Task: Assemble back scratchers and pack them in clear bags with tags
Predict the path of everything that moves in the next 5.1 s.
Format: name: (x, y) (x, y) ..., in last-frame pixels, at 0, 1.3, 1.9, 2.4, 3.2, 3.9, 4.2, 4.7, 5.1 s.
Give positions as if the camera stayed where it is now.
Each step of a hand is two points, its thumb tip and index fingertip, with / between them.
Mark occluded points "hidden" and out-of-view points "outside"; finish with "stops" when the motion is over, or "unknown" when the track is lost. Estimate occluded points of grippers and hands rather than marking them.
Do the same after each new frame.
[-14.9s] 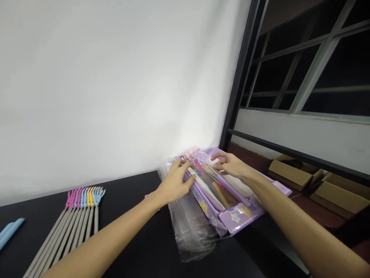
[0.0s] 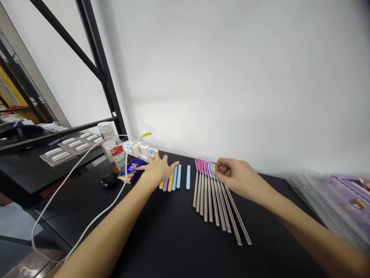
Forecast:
metal back scratcher rod with blue claw: (232, 204) (261, 157) (314, 178) (338, 169) (298, 172) (286, 178) (278, 173) (278, 167) (264, 163)
light blue handle grip: (188, 177) (208, 165) (239, 175) (257, 172) (248, 165) (243, 167) (221, 159) (187, 146) (176, 145)
left hand: (178, 160)/(168, 161) (207, 169)/(212, 161) (240, 180)/(247, 170) (276, 178)/(272, 178) (281, 171)/(263, 180) (270, 181)/(260, 182) (261, 173)/(245, 177) (243, 158)/(230, 164) (244, 163)/(237, 165)
right hand: (216, 173)/(220, 175) (261, 150)/(261, 156) (331, 173)/(319, 176) (355, 166)/(337, 170) (318, 176)/(318, 188) (307, 189)/(314, 202) (290, 179)/(297, 193) (315, 175)/(356, 195) (313, 186)/(358, 190)

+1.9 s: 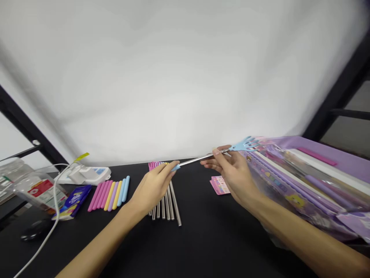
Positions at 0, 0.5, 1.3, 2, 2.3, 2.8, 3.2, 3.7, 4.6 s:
metal back scratcher rod with blue claw: (215, 154) (218, 145) (205, 153) (202, 159) (198, 157) (198, 152) (191, 152) (191, 154) (196, 149)
light blue handle grip: (174, 168) (181, 163) (172, 160) (172, 162) (153, 161) (118, 160) (106, 162) (113, 170) hidden
left hand: (173, 173)/(178, 162) (187, 164)/(190, 164) (188, 158)/(185, 168) (187, 167)/(186, 169) (183, 163)/(178, 169) (170, 155)/(167, 161) (176, 158)/(173, 160) (178, 159)/(176, 163) (170, 157)/(164, 158)
right hand: (213, 149)/(214, 152) (214, 142)/(214, 146) (209, 154)/(214, 161) (208, 164)/(215, 171) (200, 161)/(208, 168) (214, 152)/(235, 157) (216, 159)/(235, 154) (221, 155)/(228, 151) (218, 153)/(219, 146)

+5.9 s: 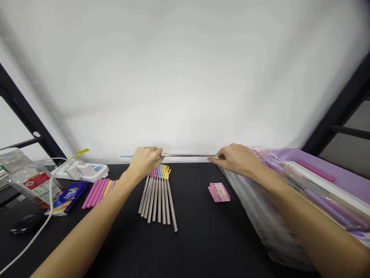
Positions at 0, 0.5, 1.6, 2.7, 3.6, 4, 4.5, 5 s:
metal back scratcher rod with blue claw: (188, 155) (187, 150) (193, 156) (218, 163) (219, 174) (217, 174) (215, 180) (203, 179)
light blue handle grip: (127, 156) (110, 148) (130, 161) (195, 163) (196, 175) (194, 175) (190, 179) (179, 177)
clear plastic bag: hidden hidden hidden hidden hidden (239, 184) (238, 171) (228, 167)
left hand: (166, 155)/(163, 158) (156, 146)/(155, 150) (184, 158)/(186, 154) (187, 165)/(185, 162) (200, 177)/(200, 175) (199, 178)/(199, 175) (198, 182)/(196, 182) (191, 180)/(184, 184)
right hand: (207, 158)/(224, 167) (223, 156)/(234, 160) (209, 157)/(213, 162) (221, 177)/(230, 169) (242, 180)/(245, 179) (247, 178)/(245, 178) (236, 164)/(237, 166) (220, 156)/(216, 145)

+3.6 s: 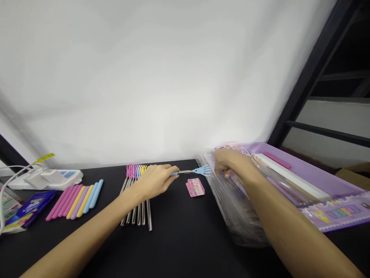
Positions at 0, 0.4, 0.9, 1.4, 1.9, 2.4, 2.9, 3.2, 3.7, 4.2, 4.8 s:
metal back scratcher rod with blue claw: (194, 171) (193, 171) (190, 177) (178, 177) (181, 175) (190, 171) (187, 167) (180, 170) (174, 157) (176, 147) (182, 146)
light blue handle grip: (173, 174) (171, 174) (166, 178) (155, 177) (158, 178) hidden hidden hidden (152, 162) (155, 168) (160, 175)
clear plastic bag: hidden (213, 179) (211, 166) (201, 163) (195, 157) (185, 154) (181, 160) (185, 150) (189, 150) (181, 146) (185, 149)
left hand: (177, 175)/(178, 173) (175, 176)/(176, 174) (173, 181)/(172, 181) (166, 179)/(161, 183) (170, 180)/(167, 185) (175, 178)/(176, 185) (172, 174)/(175, 179) (167, 174)/(168, 178) (163, 164)/(161, 168) (166, 159)/(166, 147) (172, 168)/(171, 166)
right hand: (216, 175)/(218, 173) (220, 172)/(218, 173) (208, 160)/(209, 161) (193, 154)/(191, 143) (188, 147)/(189, 135) (178, 148)/(192, 140) (182, 142)/(187, 154) (184, 150)/(187, 153) (187, 138)/(192, 146) (174, 147)/(176, 151) (177, 146)/(178, 149)

